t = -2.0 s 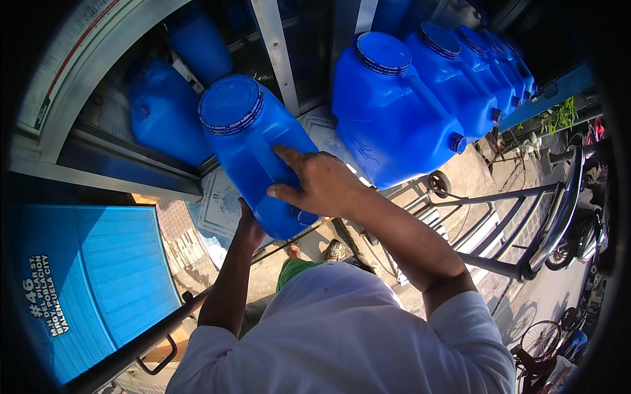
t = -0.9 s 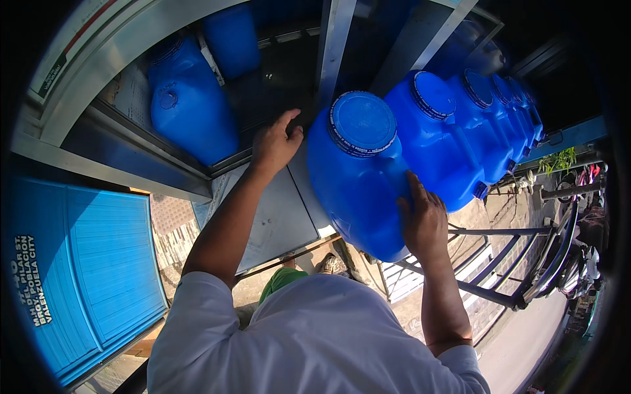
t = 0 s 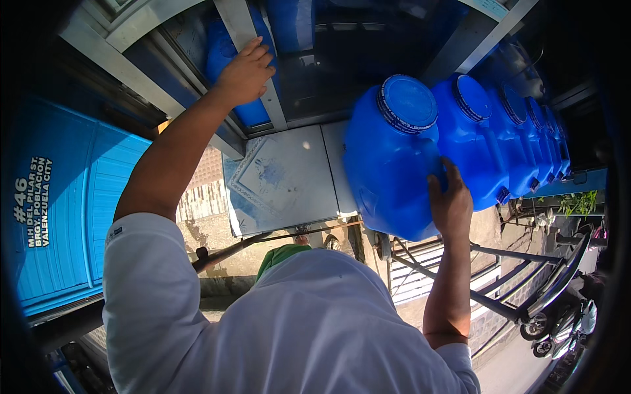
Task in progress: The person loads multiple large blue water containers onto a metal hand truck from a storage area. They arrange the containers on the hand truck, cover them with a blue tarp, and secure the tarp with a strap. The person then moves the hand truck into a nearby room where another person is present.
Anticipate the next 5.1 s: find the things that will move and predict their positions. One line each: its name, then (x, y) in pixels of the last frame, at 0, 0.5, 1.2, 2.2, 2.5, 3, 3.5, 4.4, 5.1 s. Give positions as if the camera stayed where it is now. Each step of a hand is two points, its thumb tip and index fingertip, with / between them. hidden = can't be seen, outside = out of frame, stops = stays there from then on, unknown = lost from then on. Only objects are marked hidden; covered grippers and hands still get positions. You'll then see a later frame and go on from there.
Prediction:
large blue water container: (396, 163) (396, 159) (363, 173) stops
aluminum-framed sliding glass window: (347, 54) (327, 61) (270, 80) stops
blue tarp with red underside: hidden hidden (174, 81) (174, 81) (174, 81) (173, 83) (177, 78) (115, 134) (51, 128)
left hand: (261, 87)/(269, 69) (223, 108)/(226, 85) (238, 275)/(229, 265) (177, 189)/(176, 188) (174, 100)/(173, 107) (196, 66)/(192, 71) (169, 71)/(170, 76) (90, 104)/(104, 94) (74, 72)/(83, 75)
right hand: (434, 176)/(445, 158) (434, 172)/(441, 146) (252, 258)/(243, 235) (252, 283)/(260, 271) (257, 284)/(275, 288) (269, 315)/(273, 320) (267, 303)/(276, 314) (127, 178)/(153, 168) (110, 174)/(138, 153)

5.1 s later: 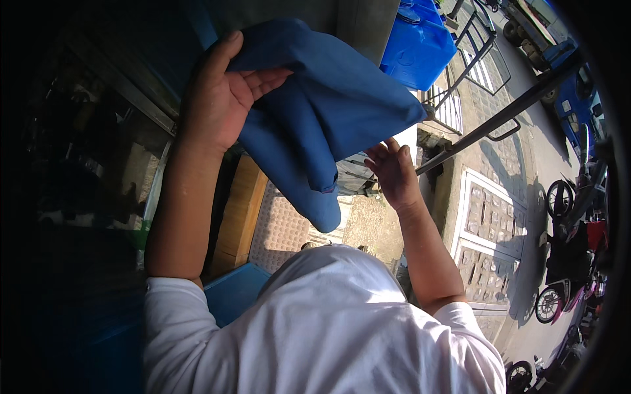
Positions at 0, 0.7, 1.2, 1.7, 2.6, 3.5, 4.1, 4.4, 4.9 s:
blue tarp with red underside: (315, 113) (498, 196) (532, 278) (550, 248) (578, 221) (582, 163) (584, 112) (569, 81) (547, 76)
left hand: (232, 36)/(268, 38) (428, 197)/(423, 178) (531, 217)/(532, 199) (553, 242)/(559, 214) (578, 164)/(580, 160) (560, 120)/(559, 118) (559, 49)/(557, 46) (551, 41)/(547, 32) (540, 68)/(535, 67)
right hand: (406, 140)/(374, 128) (571, 222)/(571, 187) (573, 283)/(573, 282) (587, 229)/(587, 226) (591, 223)/(591, 220) (596, 177)/(596, 176) (580, 134)/(581, 132) (559, 107)/(556, 101) (542, 68)/(537, 65)

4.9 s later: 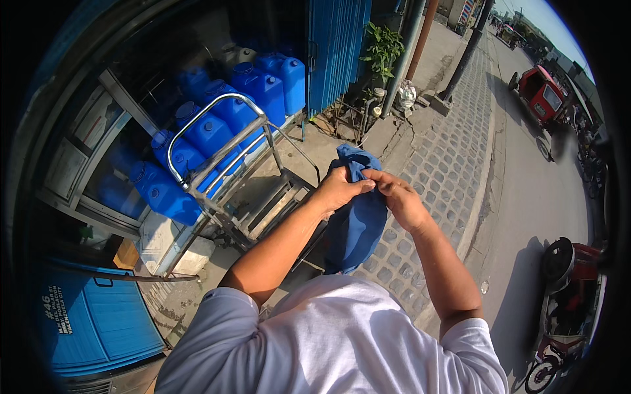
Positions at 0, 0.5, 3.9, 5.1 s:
blue tarp with red underside: (355, 212) (365, 147) (251, 101) (214, 103)
left hand: (372, 181)/(370, 179) (179, 152)/(180, 146) unknown
right hand: (374, 182)/(363, 174) (479, 95)/(474, 95) (295, 20)/(292, 19) (288, 37)/(286, 33)

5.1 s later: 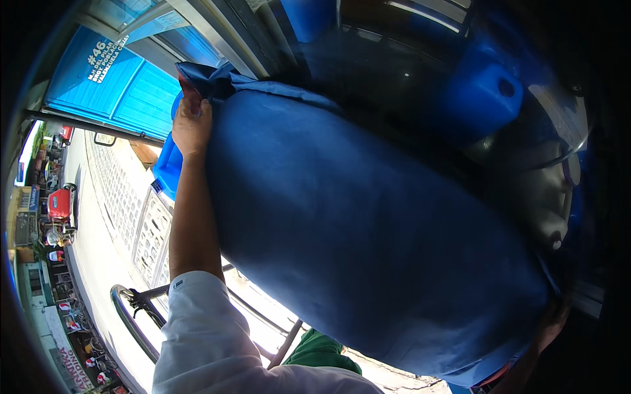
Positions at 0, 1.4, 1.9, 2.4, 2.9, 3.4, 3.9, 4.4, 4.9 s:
blue tarp with red underside: (365, 231) (344, 212) (357, 209) (360, 214) (336, 199) (367, 219) (373, 223) (381, 226) (397, 250)
left hand: (205, 108)/(191, 100) (169, 159)/(150, 167) (182, 152)/(172, 144) (190, 165)/(194, 168) (128, 90)/(108, 92) (240, 83)/(232, 74) (244, 80)/(239, 82) (256, 74)/(247, 65) unknown
right hand: (555, 304)/(565, 295) (545, 317)/(550, 309) (556, 284)/(557, 282) (556, 285)/(558, 281) (561, 277)/(561, 272) (560, 284)/(559, 277) (559, 276)/(561, 269) (559, 270)/(566, 271) (491, 363)/(496, 361)

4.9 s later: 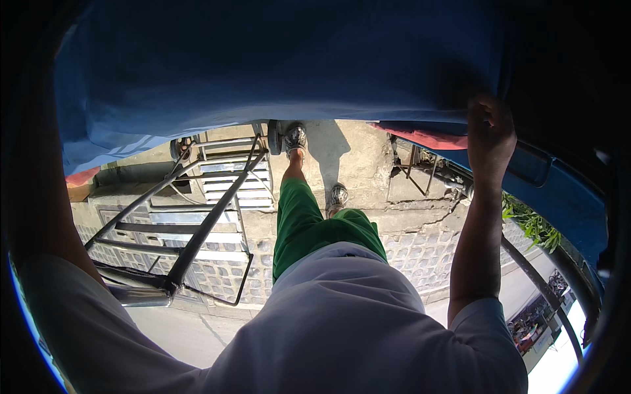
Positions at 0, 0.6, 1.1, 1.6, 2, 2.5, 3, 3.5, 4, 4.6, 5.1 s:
blue tarp with red underside: (281, 69) (281, 56) (271, 35) (256, 7) (256, 7) (256, 7) (256, 7) (215, 28) (193, 30) (192, 38) (168, 52)
right hand: (472, 97)/(478, 93) (481, 92)/(484, 77) (490, 80)/(482, 74) (348, 256)/(356, 240) (222, 291)/(214, 272) (121, 258)/(119, 230) (130, 220)/(140, 210) (128, 246)/(135, 241) (131, 253)/(136, 252) (94, 154)/(95, 145) (84, 165)/(90, 161)

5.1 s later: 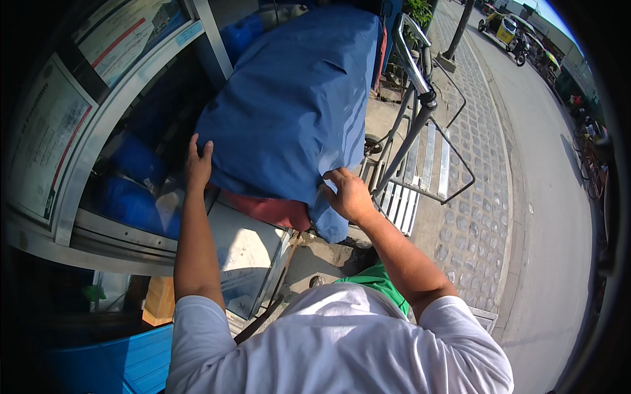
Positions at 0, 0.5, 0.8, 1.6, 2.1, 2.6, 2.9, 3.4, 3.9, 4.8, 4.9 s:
blue tarp with red underside: (291, 118) (283, 114) (287, 110) (289, 106) (374, 52) stops
left hand: (210, 142)/(195, 134) (206, 162)/(201, 169) (212, 158)/(199, 164) (203, 132)/(186, 128) (206, 138)/(194, 130) (245, 115)/(230, 97) (395, 142)/(392, 130) (422, 156)/(413, 133) (417, 153)/(403, 138) (450, 162)/(437, 167) (455, 151)/(444, 156)
right hand: (324, 190)/(328, 176) (324, 165)/(326, 151) (297, 201)/(296, 183) (323, 208)/(321, 188) (344, 234)/(345, 227) (391, 256)/(392, 251) (412, 259)/(413, 258) (469, 258)/(469, 256) (475, 290)/(471, 290) (516, 204)/(514, 207) (515, 203)/(513, 206)

